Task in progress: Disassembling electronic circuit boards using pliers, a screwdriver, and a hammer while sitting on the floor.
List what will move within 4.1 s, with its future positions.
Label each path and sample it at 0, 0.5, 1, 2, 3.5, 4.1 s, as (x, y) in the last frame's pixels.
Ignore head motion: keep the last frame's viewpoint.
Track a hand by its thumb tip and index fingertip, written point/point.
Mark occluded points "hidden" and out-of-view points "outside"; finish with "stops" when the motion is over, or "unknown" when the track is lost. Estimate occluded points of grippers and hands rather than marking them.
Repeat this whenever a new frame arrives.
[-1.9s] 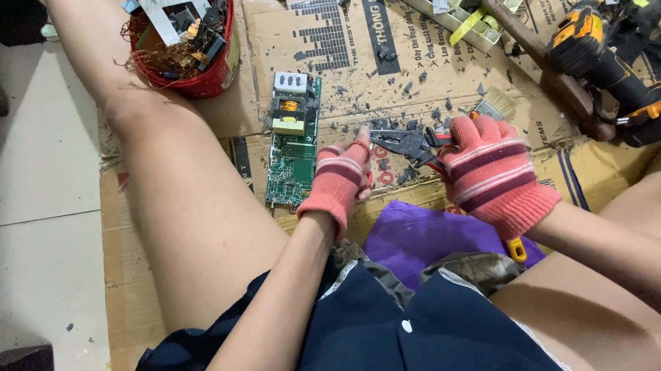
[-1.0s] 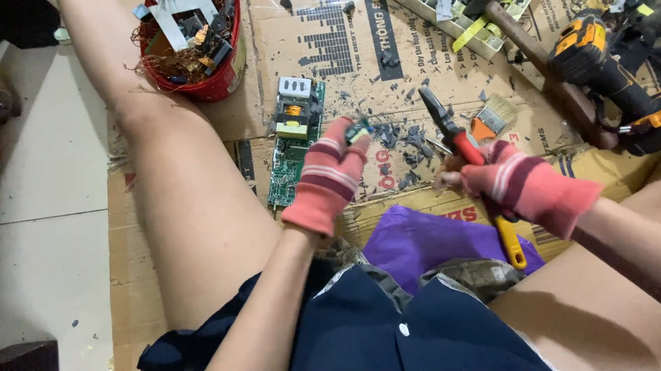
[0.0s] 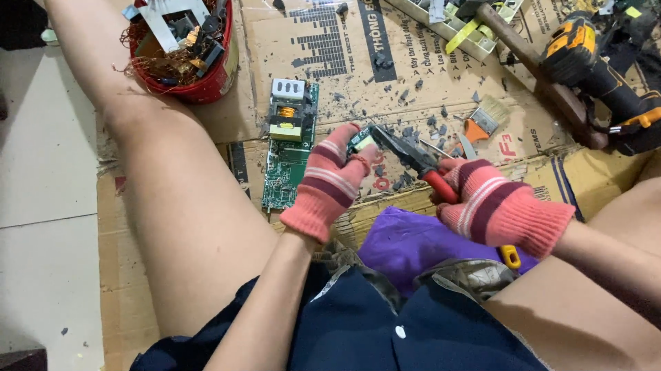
red and black pliers: (421, 166) (428, 152) (422, 166) (425, 155) (439, 153) (417, 151)
left hand: (374, 146)/(368, 129) (362, 132)/(359, 122) (372, 139)/(360, 122) (368, 147)/(358, 132) (350, 133)/(358, 129) (356, 137)/(357, 135)
right hand: (440, 216)/(438, 202) (447, 195)/(444, 184) (441, 200)/(433, 189) (441, 179)/(461, 166) (457, 186)/(441, 179) (440, 192)/(445, 170)

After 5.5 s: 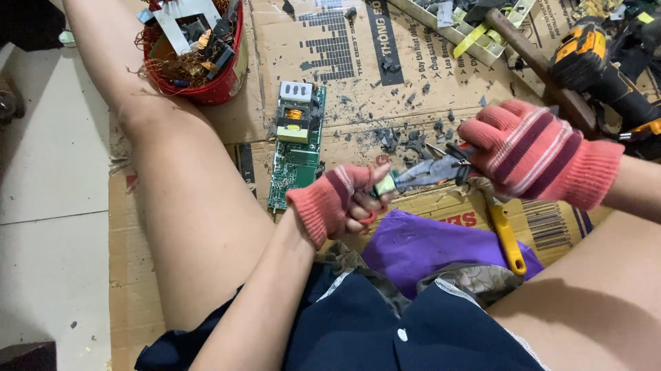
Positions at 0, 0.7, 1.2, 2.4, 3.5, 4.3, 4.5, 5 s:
red and black pliers: (450, 167) (412, 196) (415, 173) (414, 141) (386, 147) (395, 165) (398, 150) (396, 145)
small circuit board piece with yellow transformer: (383, 184) (359, 157) (374, 147) (345, 134) (339, 152) (329, 136) (334, 127) (350, 130)
left hand: (388, 164)/(385, 196) (366, 159)/(371, 162) (376, 149)/(363, 151) (354, 153)/(348, 122) (367, 165)/(353, 140) (336, 151)/(326, 124) (338, 139)/(331, 125) (353, 128)/(357, 133)
right hand: (474, 162)/(477, 149) (433, 248)/(421, 238) (432, 220)/(428, 202) (438, 189)/(427, 160) (408, 168)/(420, 156) (402, 207)/(396, 204) (403, 192)/(397, 180) (409, 182)/(402, 171)

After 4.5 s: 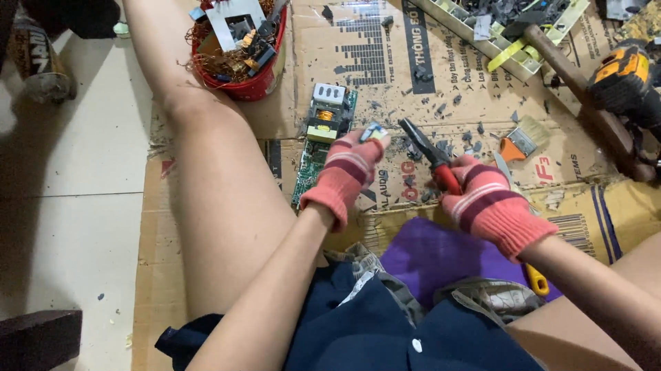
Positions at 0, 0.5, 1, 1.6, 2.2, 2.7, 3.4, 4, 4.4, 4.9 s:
red and black pliers: (437, 163) (436, 159) (431, 165) (440, 185) (441, 160) (434, 152) (426, 164) (430, 171) (442, 178) (445, 170)
small circuit board piece with yellow transformer: (375, 134) (390, 139) (388, 144) (388, 146) (394, 146) (388, 138) (390, 141) (387, 134) (390, 142) (398, 157)
left hand: (379, 146)/(371, 132) (395, 137)/(396, 142) (397, 140)/(395, 139) (415, 163)/(393, 137) (415, 170)/(395, 129) (406, 137)/(394, 122) (386, 125)/(388, 128) (390, 125)/(381, 125) (387, 131)/(394, 141) (400, 151)/(403, 150)
right hand: (438, 205)/(432, 193) (445, 196)/(438, 184) (440, 200)/(445, 195) (448, 222)/(427, 230) (450, 211)/(449, 184) (438, 203)/(449, 181) (433, 207)/(428, 211) (441, 209)/(424, 209) (456, 213)/(431, 215) (474, 217)/(440, 181)

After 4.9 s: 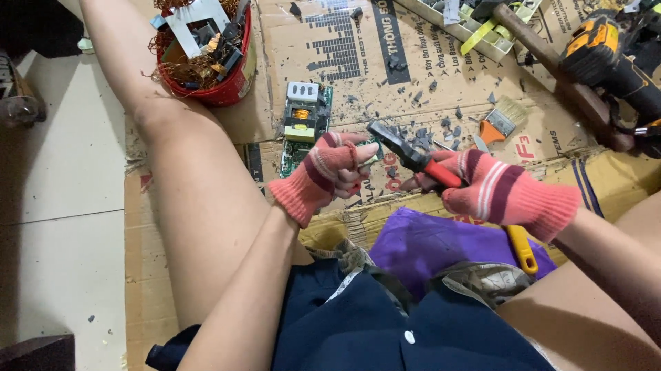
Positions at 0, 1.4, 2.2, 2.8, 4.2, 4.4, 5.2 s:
red and black pliers: (418, 161) (412, 154) (399, 149) (464, 97) stops
small circuit board piece with yellow transformer: (370, 153) (334, 128) (348, 134) (366, 151) (378, 157) (371, 150) (365, 153)
left hand: (370, 147)/(375, 145) (342, 136)/(334, 126) (353, 149)/(342, 121) (364, 168)/(369, 131) (388, 171)/(379, 141) (382, 162)/(374, 140) (361, 153)/(365, 150)
right hand: (452, 204)/(416, 172) (441, 169)/(444, 164) (426, 176)/(425, 162) (368, 126)/(365, 118) (415, 126)/(414, 121) (457, 91)/(465, 58) (478, 173)/(480, 166)

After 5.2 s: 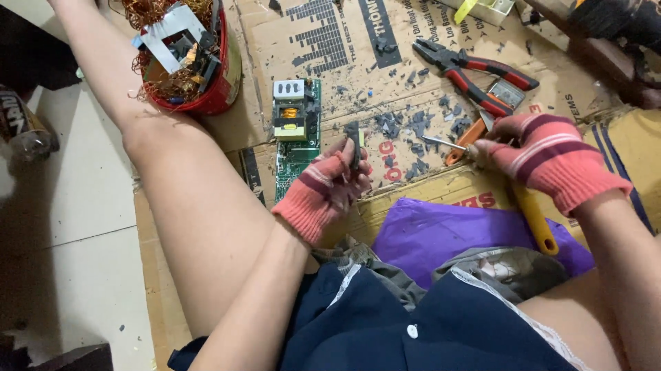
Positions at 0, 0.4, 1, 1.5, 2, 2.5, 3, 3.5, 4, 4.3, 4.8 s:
small circuit board piece with yellow transformer: (354, 144) (357, 150) (355, 143) (377, 146) (416, 154) (418, 170) (381, 156) (391, 154) (386, 149) (378, 141) (367, 148)
yellow-handled knife: (525, 200) (525, 200) (568, 145) (413, 208) (440, 233) (455, 188) (460, 172) (411, 243) (409, 223) (398, 208) (384, 155)
screwdriver with cloth-wrapped handle: (483, 155) (519, 148) stops
left hand: (349, 145)/(355, 142) (348, 138)/(357, 150) (341, 122)/(359, 144) (368, 134)/(380, 157) (381, 145)/(387, 170) (409, 147)/(405, 161) (364, 140)/(390, 160) (365, 147)/(386, 146) (359, 131)/(371, 154) (371, 127)/(360, 127) (362, 137)/(360, 134)
right hand: (483, 149)/(487, 141) (515, 159)/(533, 163) (556, 166)/(577, 168) (409, 192)/(412, 133) (427, 214)/(423, 124) (436, 147)/(429, 121) (438, 142)/(414, 141) (403, 225)/(408, 139) (391, 210)/(401, 137) (378, 193)/(385, 140) (381, 148)/(377, 131)

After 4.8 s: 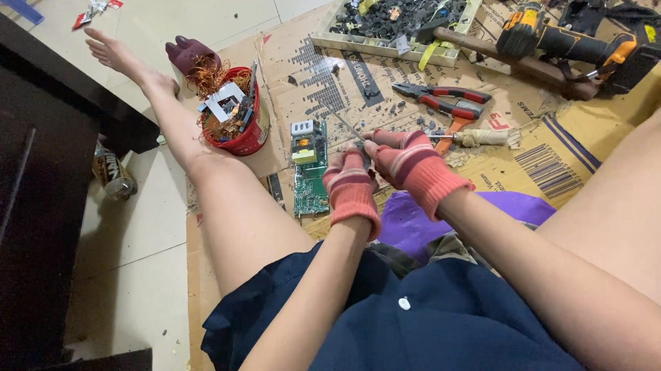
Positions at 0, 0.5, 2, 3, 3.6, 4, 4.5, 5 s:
small circuit board piece with yellow transformer: (362, 155) (359, 154) (384, 158) (395, 175) (385, 160) (378, 166) (390, 154) (392, 161)
yellow-handled knife: (367, 142) (416, 125) (424, 140) (417, 152) (410, 150) (424, 154) (500, 191) (500, 191)
screwdriver with cloth-wrapped handle: (478, 137) (478, 137) (478, 137) (478, 137) (478, 137) (478, 137) (478, 137) (464, 144)
left hand: (357, 145)/(356, 146) (347, 150)/(356, 153) (392, 175)/(378, 148) (373, 154)/(381, 158) (376, 156)/(384, 146) (377, 162)/(377, 159) (373, 164)/(369, 148) (384, 163)/(390, 151)
right hand: (368, 144)/(366, 138) (406, 128)/(410, 132) (415, 141)/(409, 145) (402, 160)/(405, 160) (409, 141)/(408, 143) (410, 166)/(411, 146) (505, 163)/(493, 154) (470, 157)/(478, 137)

